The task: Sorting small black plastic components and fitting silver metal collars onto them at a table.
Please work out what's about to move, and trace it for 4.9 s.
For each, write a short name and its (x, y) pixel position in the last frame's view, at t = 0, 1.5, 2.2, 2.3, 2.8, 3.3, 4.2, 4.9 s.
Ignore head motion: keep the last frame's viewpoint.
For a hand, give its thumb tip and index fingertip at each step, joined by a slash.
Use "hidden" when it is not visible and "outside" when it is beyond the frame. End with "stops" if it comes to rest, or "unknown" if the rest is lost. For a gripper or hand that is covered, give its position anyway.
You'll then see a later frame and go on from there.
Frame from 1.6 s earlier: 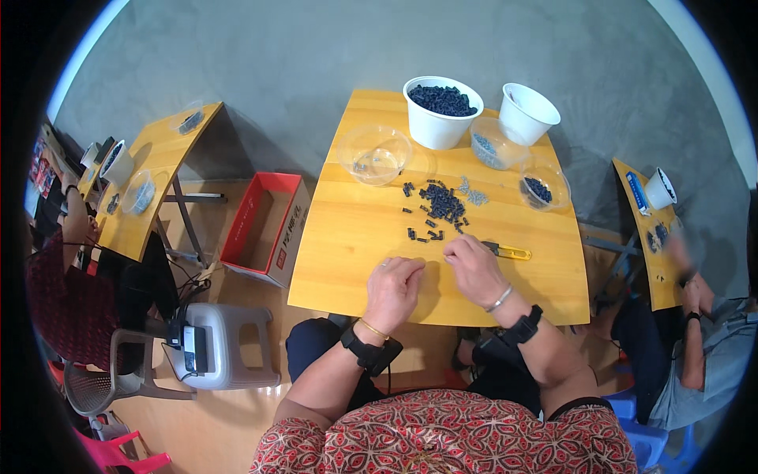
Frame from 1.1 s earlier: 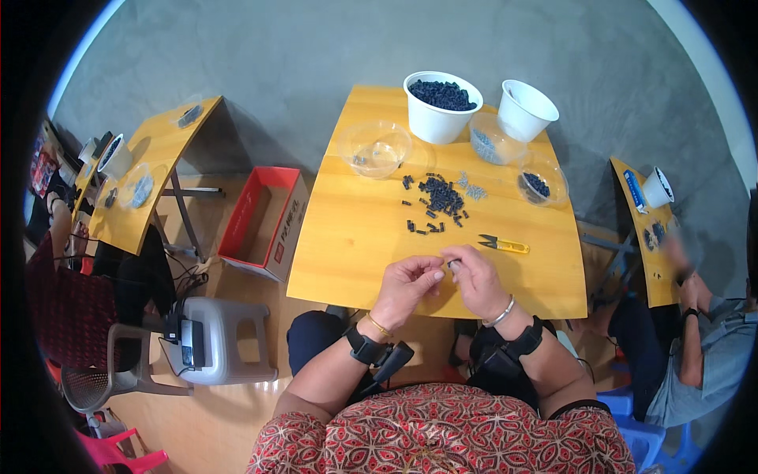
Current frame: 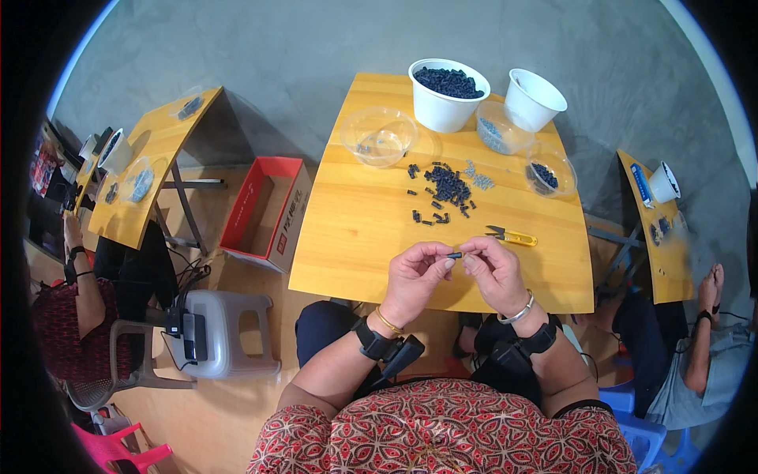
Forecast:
small black plastic component: (455, 255) (443, 262) (440, 258) (441, 257) (439, 257) (441, 255) (445, 256) (499, 283)
silver metal collar: hidden hidden hidden hidden hidden (494, 201) (486, 248) (523, 293)
left hand: (447, 266)/(448, 255) (444, 266)/(451, 258) (438, 267)/(442, 257) (438, 266)/(443, 256) (437, 266)/(443, 257) (439, 264)/(444, 256) (442, 266)/(448, 255) (490, 294)/(501, 280)
right hand: (466, 261)/(465, 252) (478, 250)/(480, 249) (489, 190)/(491, 189) (487, 192)/(490, 191) (492, 195)/(492, 194) (490, 205)/(492, 203) (493, 251)/(485, 244) (547, 289)/(538, 283)

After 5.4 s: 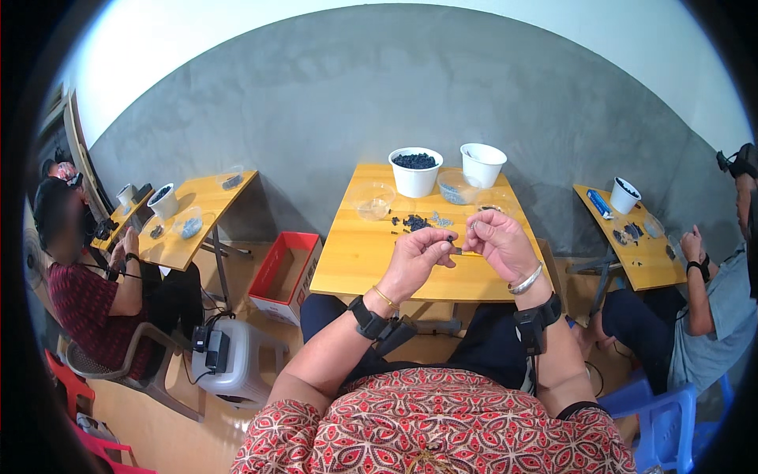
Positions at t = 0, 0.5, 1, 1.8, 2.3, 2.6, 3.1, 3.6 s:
small black plastic component: (450, 239) (444, 250) (429, 255) (415, 254) stops
silver metal collar: (470, 225) (452, 245) (445, 245) (416, 249) hidden hidden hidden hidden
left hand: (445, 246)/(454, 237) (440, 258)/(447, 248) (425, 262)/(431, 253) (413, 259)/(415, 256) stops
right hand: (478, 226)/(470, 223) (470, 241)/(463, 239) (450, 244)/(442, 242) (425, 249)/(420, 245) (426, 253)/(419, 248) (422, 253)/(419, 249) (423, 255)/(420, 254) (428, 257)/(418, 251)

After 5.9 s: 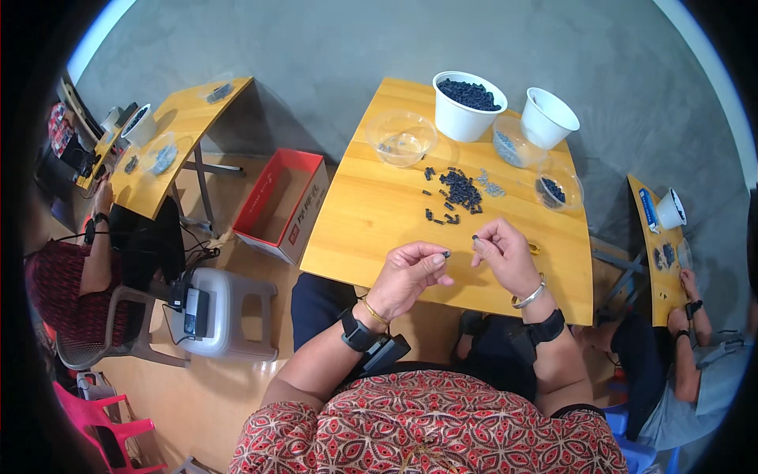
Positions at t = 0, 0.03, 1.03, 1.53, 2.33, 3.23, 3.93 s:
small black plastic component: (475, 237) (475, 237) (459, 256) (460, 258) (455, 268) stops
right hand: (475, 244)/(480, 243) (475, 245)/(480, 244) (467, 260)/(467, 253) (466, 261)/(468, 255) (460, 272)/(462, 268) (458, 264)/(456, 256) (456, 269)/(456, 264)

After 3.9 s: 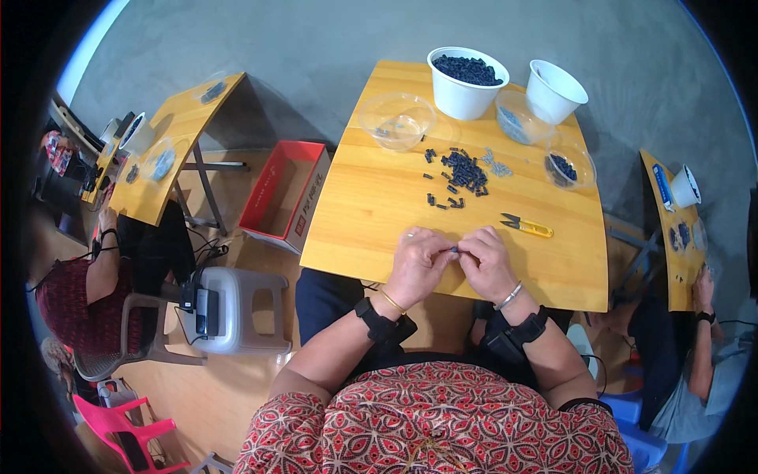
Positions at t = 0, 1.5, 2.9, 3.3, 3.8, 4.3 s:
left hand: (449, 255)/(449, 250) (444, 263)/(441, 266) (448, 246)/(451, 251) (451, 248)/(456, 253) (451, 252)/(454, 251) (445, 251)/(451, 247)
right hand: (462, 257)/(461, 252) (450, 231)/(450, 238) (463, 257)/(464, 247) (472, 252)/(472, 245) (477, 245)/(470, 232) (505, 223)/(504, 217)

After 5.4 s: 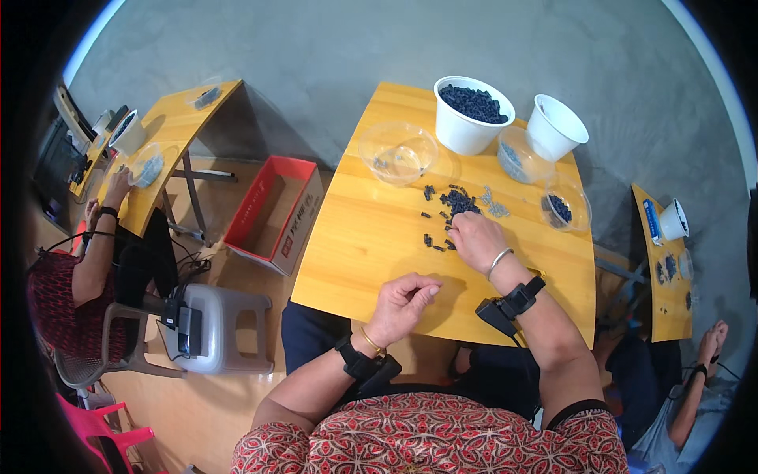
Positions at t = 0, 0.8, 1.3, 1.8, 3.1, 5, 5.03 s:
small black plastic component: hidden hidden (428, 283) (427, 278) (448, 289) stops
silver metal collar: hidden hidden hidden (499, 223) (471, 289) (454, 296) (453, 296)
left hand: (431, 293)/(437, 289) (424, 285)/(429, 282) (422, 286)/(427, 282) (421, 283)/(427, 275) (433, 289)/(450, 287) stops
right hand: (452, 235)/(458, 234) (478, 241)/(482, 238) (522, 207)/(522, 203) (500, 233)/(501, 227) (476, 293)/(478, 287) (464, 297)/(459, 293) (464, 297)/(458, 294)

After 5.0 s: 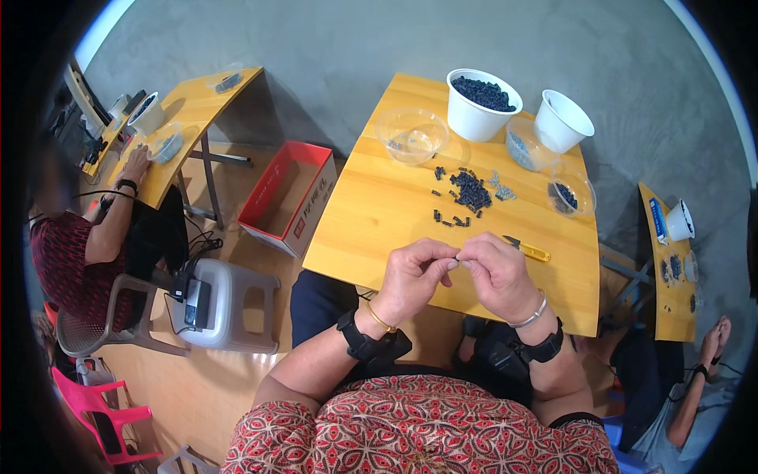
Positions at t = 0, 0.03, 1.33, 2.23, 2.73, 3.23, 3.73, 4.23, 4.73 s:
small black plastic component: (456, 258) (456, 259) (429, 246) (458, 267) stops
left hand: (450, 264)/(453, 258) (450, 265)/(454, 258) (423, 254)/(428, 249) (448, 274)/(458, 267) stops
right hand: (471, 263)/(465, 257) (471, 264)/(465, 258) (453, 227)/(455, 225) (468, 270)/(469, 265) (467, 273)/(469, 271) stops

